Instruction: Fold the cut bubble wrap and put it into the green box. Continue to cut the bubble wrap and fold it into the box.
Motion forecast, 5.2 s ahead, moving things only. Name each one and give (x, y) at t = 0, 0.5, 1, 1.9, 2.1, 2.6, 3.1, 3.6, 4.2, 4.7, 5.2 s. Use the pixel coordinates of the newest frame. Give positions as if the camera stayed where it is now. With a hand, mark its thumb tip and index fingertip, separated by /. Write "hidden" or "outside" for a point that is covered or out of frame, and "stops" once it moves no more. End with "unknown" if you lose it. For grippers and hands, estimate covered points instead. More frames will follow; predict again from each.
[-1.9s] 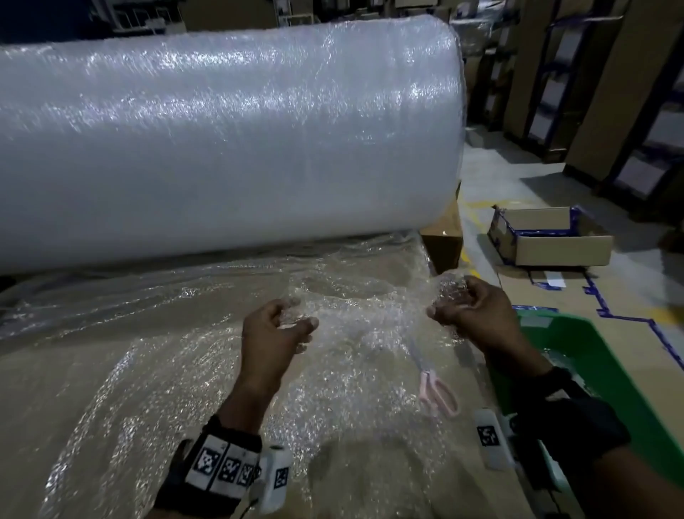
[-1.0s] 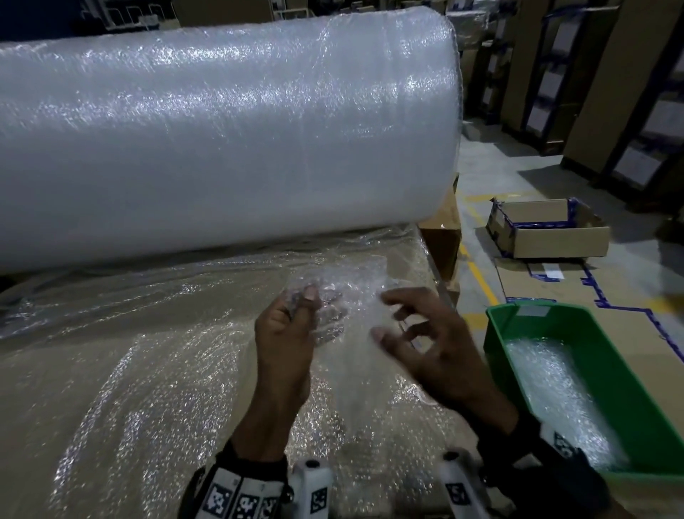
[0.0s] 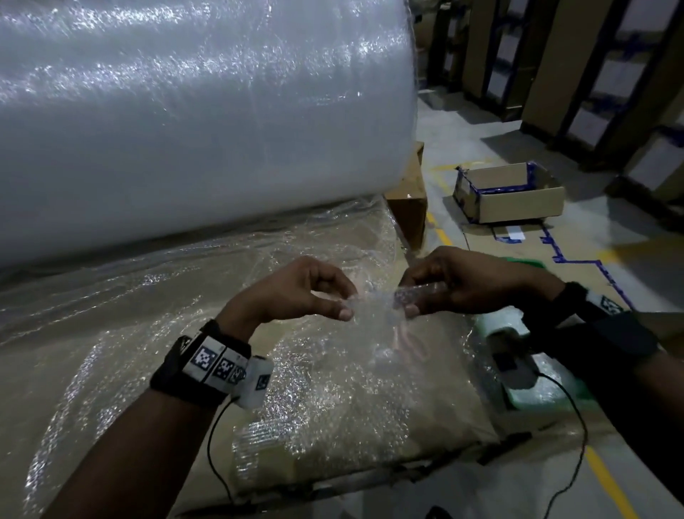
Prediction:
cut bubble wrap piece: (379, 348) (397, 306) (423, 300) (495, 325) (542, 321) (547, 334) (517, 340) (524, 343) (510, 328) stops
left hand: (348, 317)/(353, 297) (321, 255)/(325, 238) (357, 272)/(355, 280) (436, 299)/(446, 283) (478, 266)/(461, 267) (534, 286)/(518, 279) (496, 287)/(482, 274) (482, 271)/(461, 262) (229, 404)/(222, 399) (93, 392)/(90, 387) (129, 326)/(138, 315)
right hand: (407, 310)/(403, 308) (463, 273)/(454, 270) (469, 275)/(463, 270) (516, 302)/(509, 302) (581, 296)/(578, 301) (584, 306)/(593, 321) (571, 324)/(566, 318) (541, 316)/(558, 316) (339, 393)/(337, 360) (264, 351)/(278, 331) (201, 313)/(217, 293)

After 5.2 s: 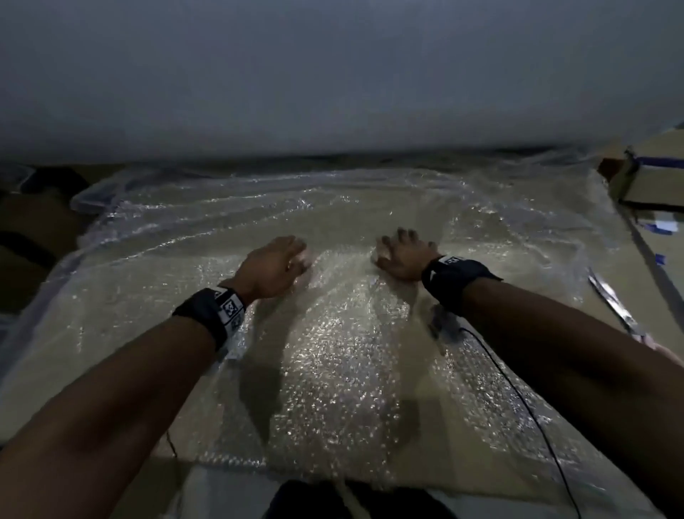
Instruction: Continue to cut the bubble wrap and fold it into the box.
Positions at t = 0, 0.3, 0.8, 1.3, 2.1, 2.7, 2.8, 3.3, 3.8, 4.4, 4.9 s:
cut bubble wrap piece: (502, 391) (502, 391) (502, 391) (508, 371) (431, 417) (343, 339) (338, 338) (352, 318) (335, 340) (333, 342) (336, 337)
left hand: (311, 260)/(303, 245) (299, 259)/(297, 227) (305, 260)/(304, 227) (388, 372)/(367, 320) (368, 377)/(393, 367) (317, 284)/(333, 261) (315, 255)/(328, 229) (318, 272)/(315, 267) (303, 287)/(300, 269) (296, 288)/(278, 257) (347, 412)/(354, 354)
right hand: (374, 258)/(384, 237) (379, 251)/(389, 220) (442, 250)/(453, 241) (543, 401)/(594, 370) (474, 423)/(530, 416) (376, 378)/(400, 338) (380, 366)/(414, 318) (387, 373)/(416, 347) (381, 403)/(403, 382) (416, 421)/(409, 412) (387, 446)/(412, 413)

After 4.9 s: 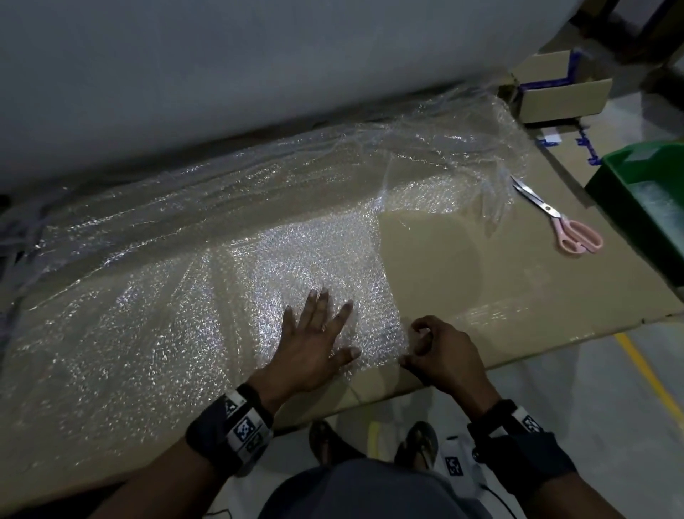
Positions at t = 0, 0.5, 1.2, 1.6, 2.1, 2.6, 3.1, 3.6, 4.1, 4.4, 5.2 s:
cut bubble wrap piece: (326, 294) (322, 298) (312, 303) (313, 300) (316, 301) (321, 296) (319, 307) (312, 303) (325, 297) (325, 297) (354, 281)
left hand: (358, 349)/(348, 300) (355, 377)/(347, 324) (349, 346)/(334, 297) (350, 348)/(335, 297) (356, 346)/(348, 294) (359, 343)/(351, 292) (325, 332)/(306, 282) (302, 321)/(278, 270) (338, 301)/(325, 272) (400, 291)/(368, 277) (406, 270)/(409, 277)
right hand: (399, 363)/(411, 331) (410, 368)/(414, 334) (381, 351)/(385, 332) (375, 339)/(379, 320) (367, 266)/(380, 256) (374, 266)/(384, 262) (348, 274)/(366, 244) (379, 250)/(395, 234) (491, 265)/(488, 260) (521, 240)/(517, 233) (405, 202)/(403, 205)

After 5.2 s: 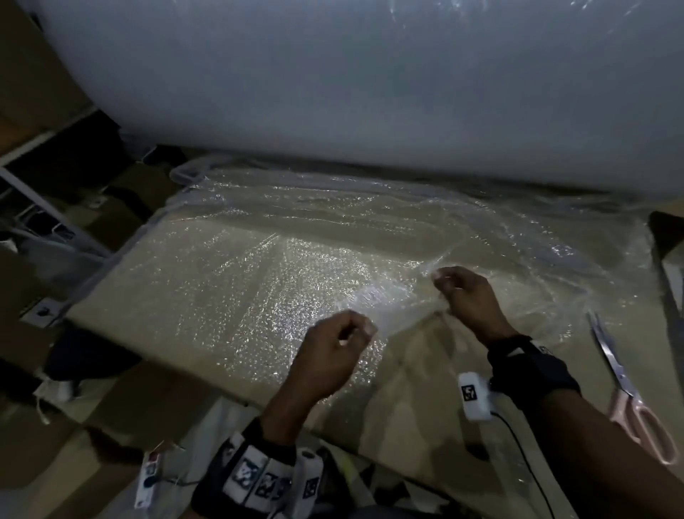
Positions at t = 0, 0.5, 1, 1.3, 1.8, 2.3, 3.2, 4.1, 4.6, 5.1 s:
cut bubble wrap piece: (342, 316) (345, 330) (337, 329) (329, 328) (328, 326) (330, 329) (330, 330) (326, 335) stops
left hand: (368, 327)/(371, 336) (282, 295)/(285, 296) (278, 314)/(279, 309) (272, 315)/(265, 299) (269, 310)/(263, 290) (272, 315)/(263, 296) (276, 314)/(262, 303) (248, 346)/(253, 343) (249, 345)/(250, 337) (247, 344)/(247, 338)
right hand: (432, 276)/(432, 279) (450, 256)/(407, 281) (405, 278)/(413, 277) (400, 278)/(406, 276) (399, 281)/(406, 277) (402, 281)/(408, 277) (403, 287)/(407, 276) (398, 281)/(395, 268) (395, 299)/(401, 288) (379, 329)/(388, 316)

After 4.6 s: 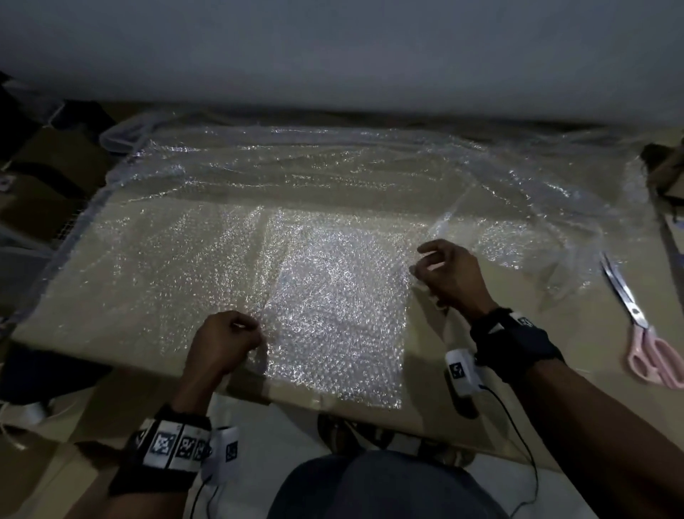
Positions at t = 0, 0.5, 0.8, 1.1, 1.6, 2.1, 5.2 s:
cut bubble wrap piece: (337, 316) (336, 315) (338, 315) (340, 315) (345, 315) (346, 312) (343, 302)
pink-handled scissors: (642, 326) (642, 326) (642, 326) (642, 326) (642, 326) (642, 326) (526, 271)
left hand: (257, 339)/(258, 330) (258, 340)/(255, 333) (265, 332)/(260, 326) (272, 320)/(259, 307) (344, 356)/(319, 310) (341, 351)/(316, 301) (412, 274)/(388, 247)
right hand: (414, 267)/(419, 254) (400, 300)/(408, 285) (401, 288)/(409, 280) (397, 265)/(407, 254) (406, 269)/(412, 256) (410, 269)/(415, 259) (553, 263)/(533, 272)

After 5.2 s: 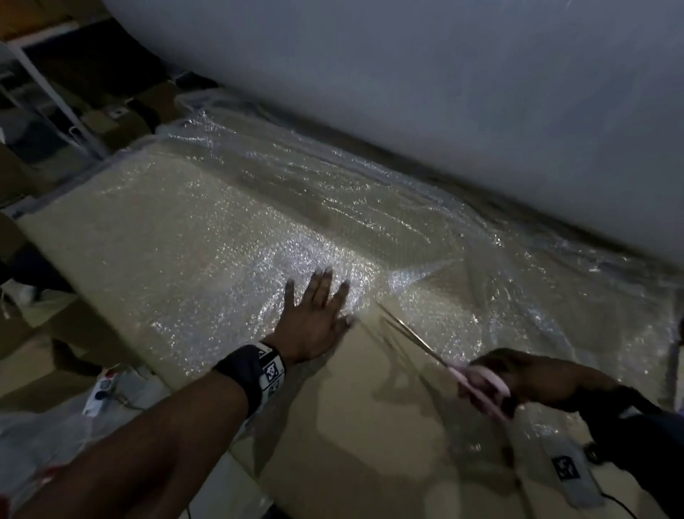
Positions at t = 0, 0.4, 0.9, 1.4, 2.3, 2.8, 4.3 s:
pink-handled scissors: (449, 366) (454, 341) (430, 327) (425, 318) (429, 327) (430, 324) (401, 302)
right hand: (480, 371)/(469, 374) (478, 355)/(458, 361) (451, 343)/(445, 358) (443, 334)/(443, 350) (457, 331)/(442, 353) (445, 335)/(440, 344) (413, 320)/(421, 335)

